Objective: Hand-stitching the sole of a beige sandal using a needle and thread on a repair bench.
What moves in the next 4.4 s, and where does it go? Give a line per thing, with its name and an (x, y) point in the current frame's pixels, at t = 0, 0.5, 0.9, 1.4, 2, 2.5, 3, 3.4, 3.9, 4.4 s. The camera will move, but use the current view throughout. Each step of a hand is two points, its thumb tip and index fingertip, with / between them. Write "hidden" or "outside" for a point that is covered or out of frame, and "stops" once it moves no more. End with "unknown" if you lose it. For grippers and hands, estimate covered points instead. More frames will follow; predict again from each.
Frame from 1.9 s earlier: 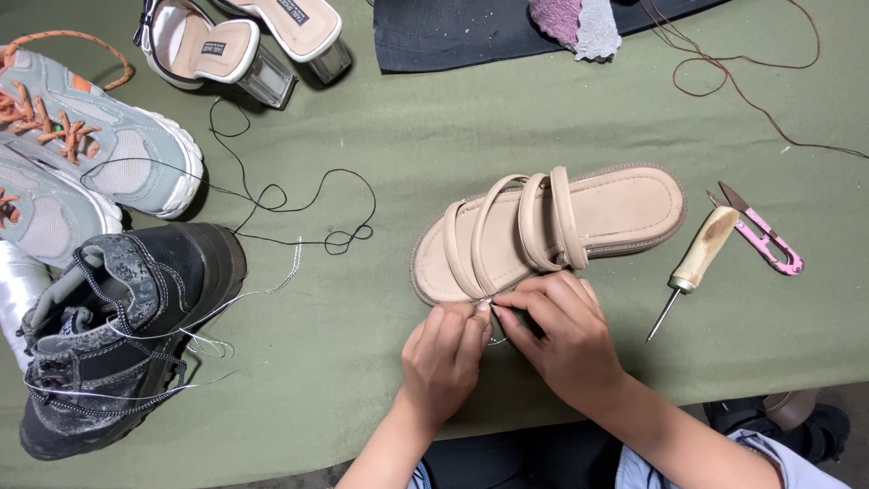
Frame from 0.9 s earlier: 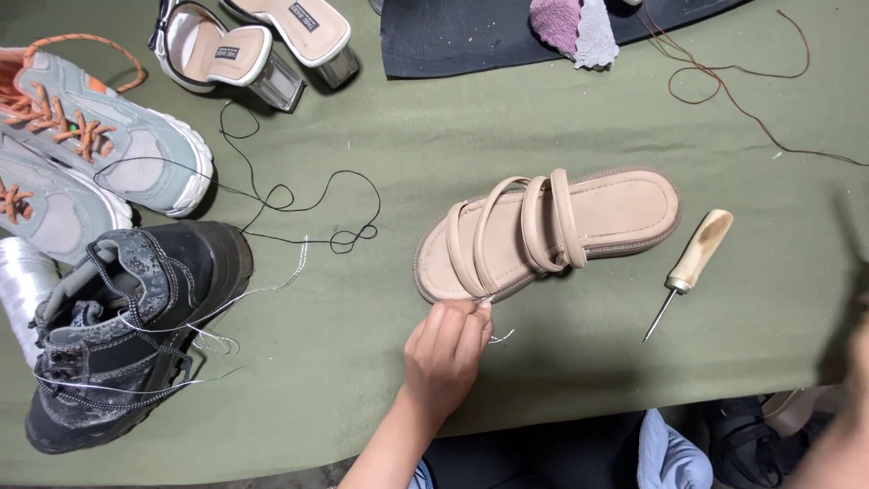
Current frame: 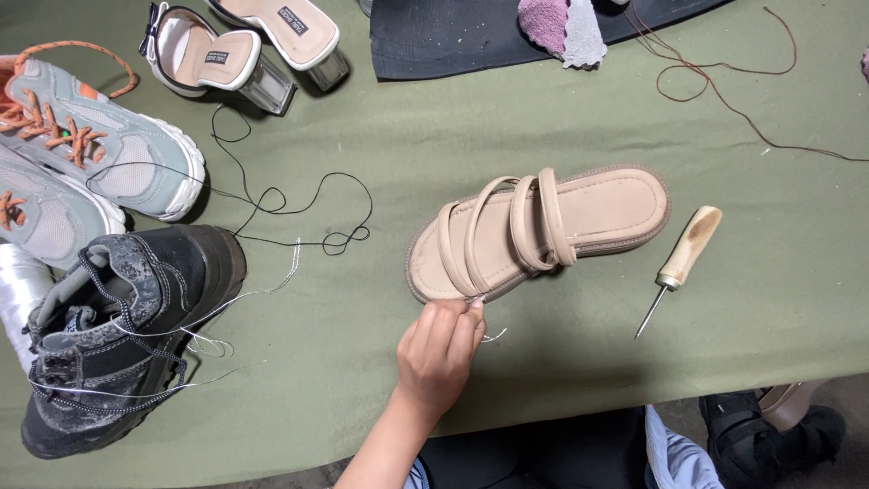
left hand: (472, 302)/(466, 330) (468, 302)/(465, 329) (465, 302)/(463, 325) (470, 311)/(467, 313) (466, 310)/(469, 309) (465, 308)/(468, 307) (469, 310)/(467, 312) (469, 305)/(467, 303) stops
right hand: (654, 362)/(639, 353) (700, 381)/(691, 370) (717, 335)/(709, 318) (491, 317)/(483, 309) (494, 303)/(494, 294) (481, 299)/(480, 295) (486, 309)/(479, 295) (495, 312)/(484, 298) (491, 306)/(489, 296) (489, 302)/(489, 298)

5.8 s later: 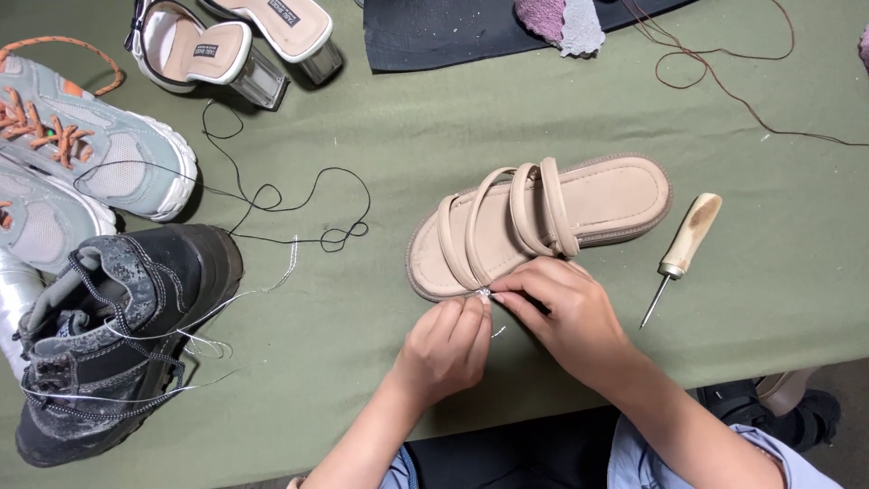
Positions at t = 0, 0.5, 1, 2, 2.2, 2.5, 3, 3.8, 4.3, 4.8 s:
left hand: (484, 320)/(484, 307) (484, 326)/(484, 312) (475, 320)/(475, 306) (466, 304)/(469, 297) (468, 302)/(468, 300) (467, 311)/(466, 300) (459, 314)/(467, 299) (452, 301)/(463, 299) (444, 296)/(461, 297) (461, 310)/(473, 295)
right hand: (502, 288)/(494, 289) (490, 293)/(491, 297) (493, 289)/(494, 293) (489, 300)/(495, 304) (505, 302)/(511, 289) (486, 294)/(496, 288) (486, 291)/(493, 298) (492, 296)/(497, 303) (500, 291)/(504, 303) (496, 290)/(502, 301)

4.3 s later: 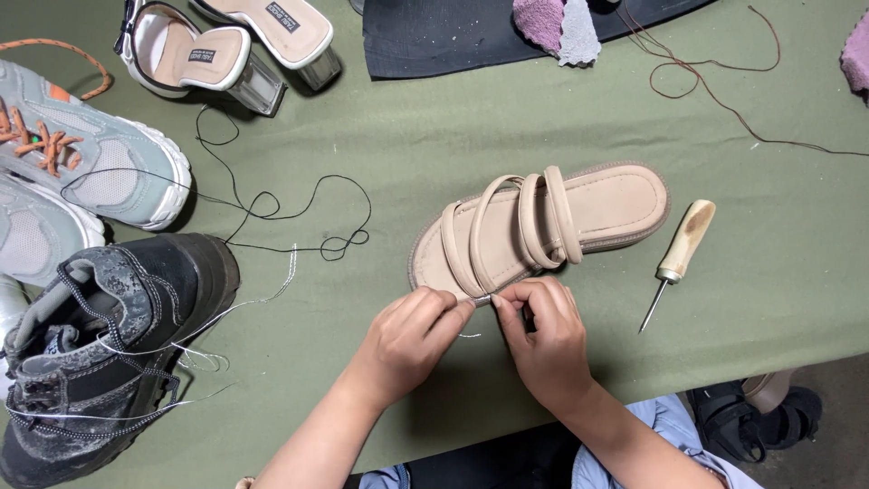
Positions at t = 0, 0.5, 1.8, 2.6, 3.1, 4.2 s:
left hand: (448, 303)/(465, 304) (465, 317)/(477, 302) (479, 331)/(486, 323) (475, 324)/(486, 314) (493, 311)/(487, 312) (482, 314)/(486, 317)
right hand: (503, 297)/(506, 310) (499, 297)/(504, 307) (501, 308)/(502, 314) (495, 314)/(501, 313) (506, 322)/(498, 311) (485, 324)/(492, 322)

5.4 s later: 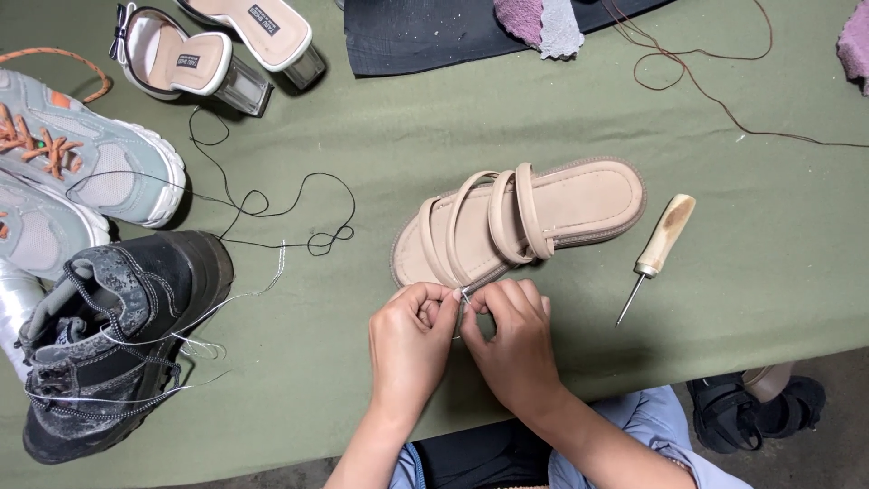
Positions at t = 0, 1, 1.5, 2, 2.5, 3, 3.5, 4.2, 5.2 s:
white stitching thread: (463, 295) (469, 298) (481, 302) (473, 294) (469, 294) (473, 293) (465, 297) stops
right hand: (473, 309)/(480, 320) (470, 310)/(483, 320) (485, 315)/(489, 304) (486, 302)/(488, 314) (485, 307)/(480, 303) (491, 299)/(505, 320) (484, 308)/(473, 308) (480, 290)/(480, 292) (477, 294)/(469, 293)

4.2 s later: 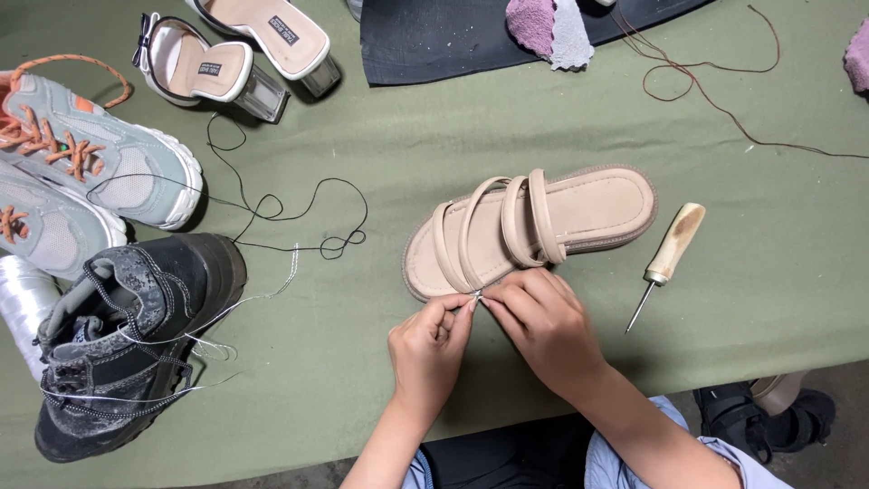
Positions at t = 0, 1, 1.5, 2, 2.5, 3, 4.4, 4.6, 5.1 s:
wooden-handled awl: (667, 259) (667, 259) (667, 259) (667, 259) (667, 259) (667, 259) (554, 332) stops
white stitching thread: (478, 296) (472, 298) (482, 308) (475, 311) (471, 301) (477, 272) stops
right hand: (489, 295)/(490, 297) (487, 298)/(478, 297) (496, 317)/(499, 320) (486, 321)/(486, 328) (472, 290)/(483, 299) (577, 268)/(577, 263) (552, 342)/(544, 312) stops

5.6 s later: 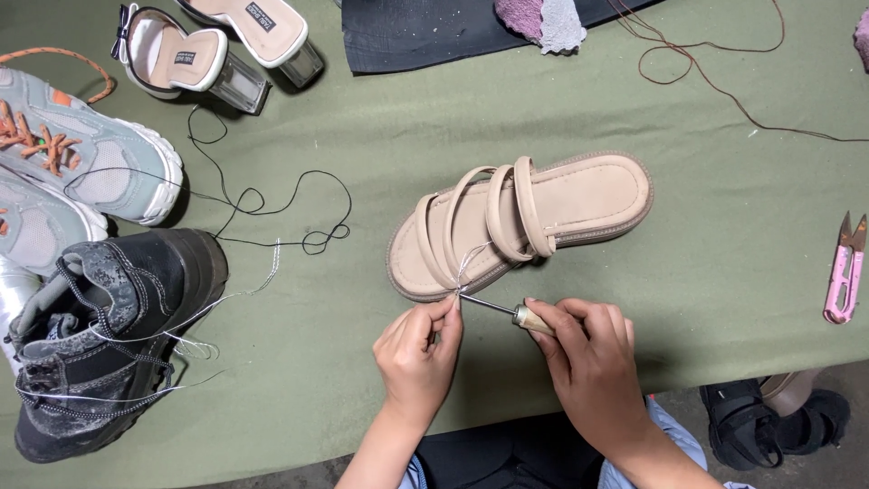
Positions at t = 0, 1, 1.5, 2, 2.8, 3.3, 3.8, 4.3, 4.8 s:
wooden-handled awl: (536, 322) (537, 303) (538, 291) (537, 286) (561, 307) (609, 276) (620, 280) stops
white stitching thread: (463, 266) (459, 268) (460, 269) (461, 271) (461, 276) (459, 282) (483, 332) (478, 307) (487, 307)
left hand: (451, 303)/(448, 310) (452, 301)/(455, 306) (452, 299)/(458, 305) (451, 301)/(458, 303) (451, 309)/(456, 316) (461, 313)/(447, 298) (495, 382)/(485, 365) (451, 298)/(462, 315) (462, 307)/(456, 334)
right hand: (540, 332)/(532, 302) (543, 310)/(525, 295) (548, 297)/(526, 283) (549, 288)/(524, 280) (575, 315)/(552, 296) (614, 284)/(607, 267) (493, 300)/(494, 291) (493, 323)/(498, 336) (513, 329)/(509, 335)

